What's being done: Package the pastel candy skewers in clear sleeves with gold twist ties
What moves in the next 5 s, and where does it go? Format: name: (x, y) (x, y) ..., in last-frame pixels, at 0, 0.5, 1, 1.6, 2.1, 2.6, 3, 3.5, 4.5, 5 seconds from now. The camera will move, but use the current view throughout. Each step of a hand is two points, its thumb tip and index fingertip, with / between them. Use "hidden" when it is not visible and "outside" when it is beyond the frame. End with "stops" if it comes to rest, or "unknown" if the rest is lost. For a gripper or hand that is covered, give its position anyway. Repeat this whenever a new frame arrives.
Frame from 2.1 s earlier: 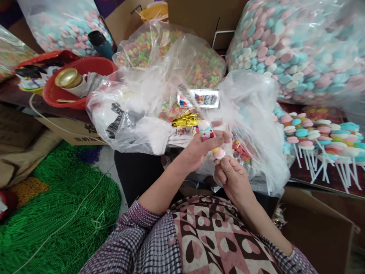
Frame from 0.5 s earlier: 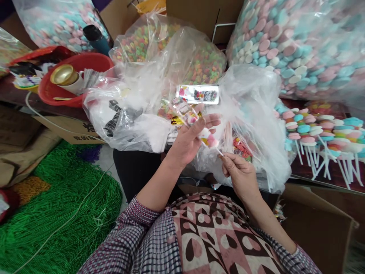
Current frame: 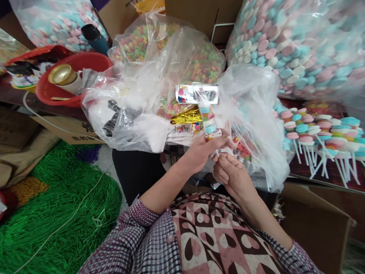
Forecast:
blue, yellow and pink candy skewer: (211, 129) (203, 129) (216, 115) (213, 120) (205, 122) (208, 118) (235, 127) (241, 123) (231, 125) (205, 114)
clear printed sleeve: (208, 119) (199, 123) (214, 110) (210, 116) (203, 119) (206, 113) (236, 124) (242, 122) (231, 124) (203, 111)
left hand: (226, 130)/(228, 132) (224, 131)/(219, 136) (223, 133)/(224, 138) (229, 139)/(221, 152) (220, 125)/(219, 114) (220, 130)/(227, 135) (233, 147)/(223, 160) (228, 139)/(221, 143) (225, 138)/(225, 140) (210, 126)/(210, 132)
right hand: (220, 156)/(215, 161) (217, 153)/(212, 157) (224, 146)/(219, 151) (223, 146)/(215, 137) (216, 149)/(211, 145) (217, 147)/(212, 149) (265, 106)/(263, 92) (261, 105)/(258, 98) (243, 106)/(240, 101) (210, 149)/(208, 145)

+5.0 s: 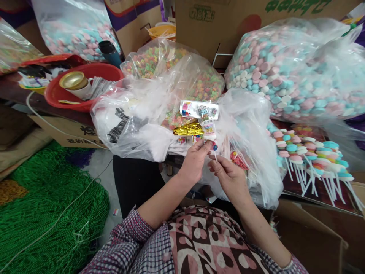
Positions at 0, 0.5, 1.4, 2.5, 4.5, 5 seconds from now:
blue, yellow and pink candy skewer: (209, 129) (214, 132) (197, 131) hidden (203, 130) (199, 133)
clear printed sleeve: (208, 126) (213, 129) (196, 127) hidden (204, 128) (200, 130)
gold twist tie: hidden hidden hidden (195, 132) (192, 144) (193, 147)
left hand: (213, 140)/(212, 145) (223, 150)/(214, 157) (214, 143)/(212, 156) unknown
right hand: (212, 162)/(209, 157) (219, 158)/(215, 164) (212, 166)/(212, 176) (197, 130)/(194, 132) (194, 144)/(198, 149) unknown

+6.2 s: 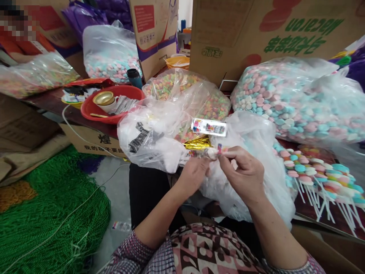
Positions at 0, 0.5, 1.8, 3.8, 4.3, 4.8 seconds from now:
blue, yellow and pink candy skewer: (210, 154) (209, 165) hidden hidden hidden hidden
clear printed sleeve: (213, 153) (208, 159) hidden hidden hidden hidden
clear printed sleeve: hidden hidden (201, 150) (204, 151) (207, 151) (211, 149)
left hand: (208, 155)/(211, 177) (221, 174)/(216, 181) (203, 154)/(199, 152) (202, 147)/(203, 150) (202, 146)/(200, 155) (203, 143)/(199, 154)
right hand: (219, 155)/(217, 160) (215, 160)/(214, 164) (292, 223)/(283, 216) (202, 147)/(200, 148) (211, 146)/(211, 146) unknown

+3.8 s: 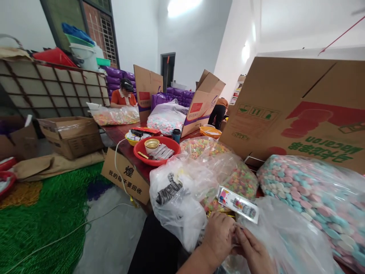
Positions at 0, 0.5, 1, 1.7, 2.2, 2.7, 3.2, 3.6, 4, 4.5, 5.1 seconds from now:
clear printed sleeve: (236, 234) (241, 237) (249, 237) outside outside outside (288, 272) (284, 271) stops
left hand: (233, 227)/(234, 231) (235, 227)/(232, 239) (239, 225)/(232, 237) (281, 272)/outside (289, 272)/outside (275, 261)/(263, 267) (273, 255)/(263, 260) (272, 256)/(262, 259) (270, 256)/(260, 259) (270, 255)/(259, 261) (270, 256)/(261, 263)
right hand: (236, 228)/(231, 227) (247, 231)/(245, 231) unknown

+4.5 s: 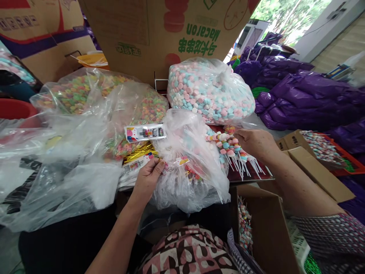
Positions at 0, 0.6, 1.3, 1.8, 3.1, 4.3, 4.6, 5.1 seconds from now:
clear printed sleeve: (176, 163) (176, 163) (162, 157) (166, 165) (171, 168) (167, 173) (159, 167) (159, 156)
pink, yellow and white candy skewer: (222, 137) (220, 136) (227, 140) (213, 157) (194, 167) (190, 173) (183, 172) (172, 178)
left hand: (165, 162)/(163, 169) (166, 162)/(165, 169) (153, 159)/(152, 161) (154, 164)/(156, 166) (165, 169)/(165, 170) (160, 168)/(161, 168) (155, 165)/(151, 157) (150, 156)/(154, 147)
right hand: (236, 135)/(235, 136) (230, 130)/(228, 133) (244, 141)/(241, 142) (235, 163)/(235, 169) (218, 178)/(222, 187) (213, 184)/(215, 189) (201, 191)/(201, 193) (189, 193)/(189, 194)

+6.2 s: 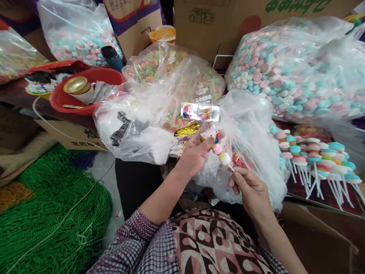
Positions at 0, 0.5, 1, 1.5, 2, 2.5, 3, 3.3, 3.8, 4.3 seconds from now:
clear printed sleeve: (206, 114) (208, 111) (196, 128) (200, 135) (194, 135) (201, 133) (197, 130) (194, 130) (192, 137) (192, 135)
pink, yellow and white candy skewer: (216, 147) (222, 148) (216, 154) (218, 151) (216, 153) (215, 150) (207, 146) (207, 145) (207, 149) (202, 147)
left hand: (217, 135)/(218, 127) (207, 142)/(223, 126) (216, 128)/(219, 128) (223, 138)/(226, 140) (228, 149)/(227, 138) (232, 152)/(232, 150) (217, 138)/(219, 146) (211, 136)/(214, 134) (195, 127)/(205, 131) (202, 131)/(206, 132)
right hand: (232, 172)/(228, 169) (232, 173)/(226, 171) (233, 176)/(226, 182) (228, 175)/(222, 173) (231, 172)/(226, 171) (228, 169)/(225, 169) (221, 166)/(218, 164) (225, 167)/(223, 166) (228, 168)/(223, 173) (218, 169)/(215, 169)

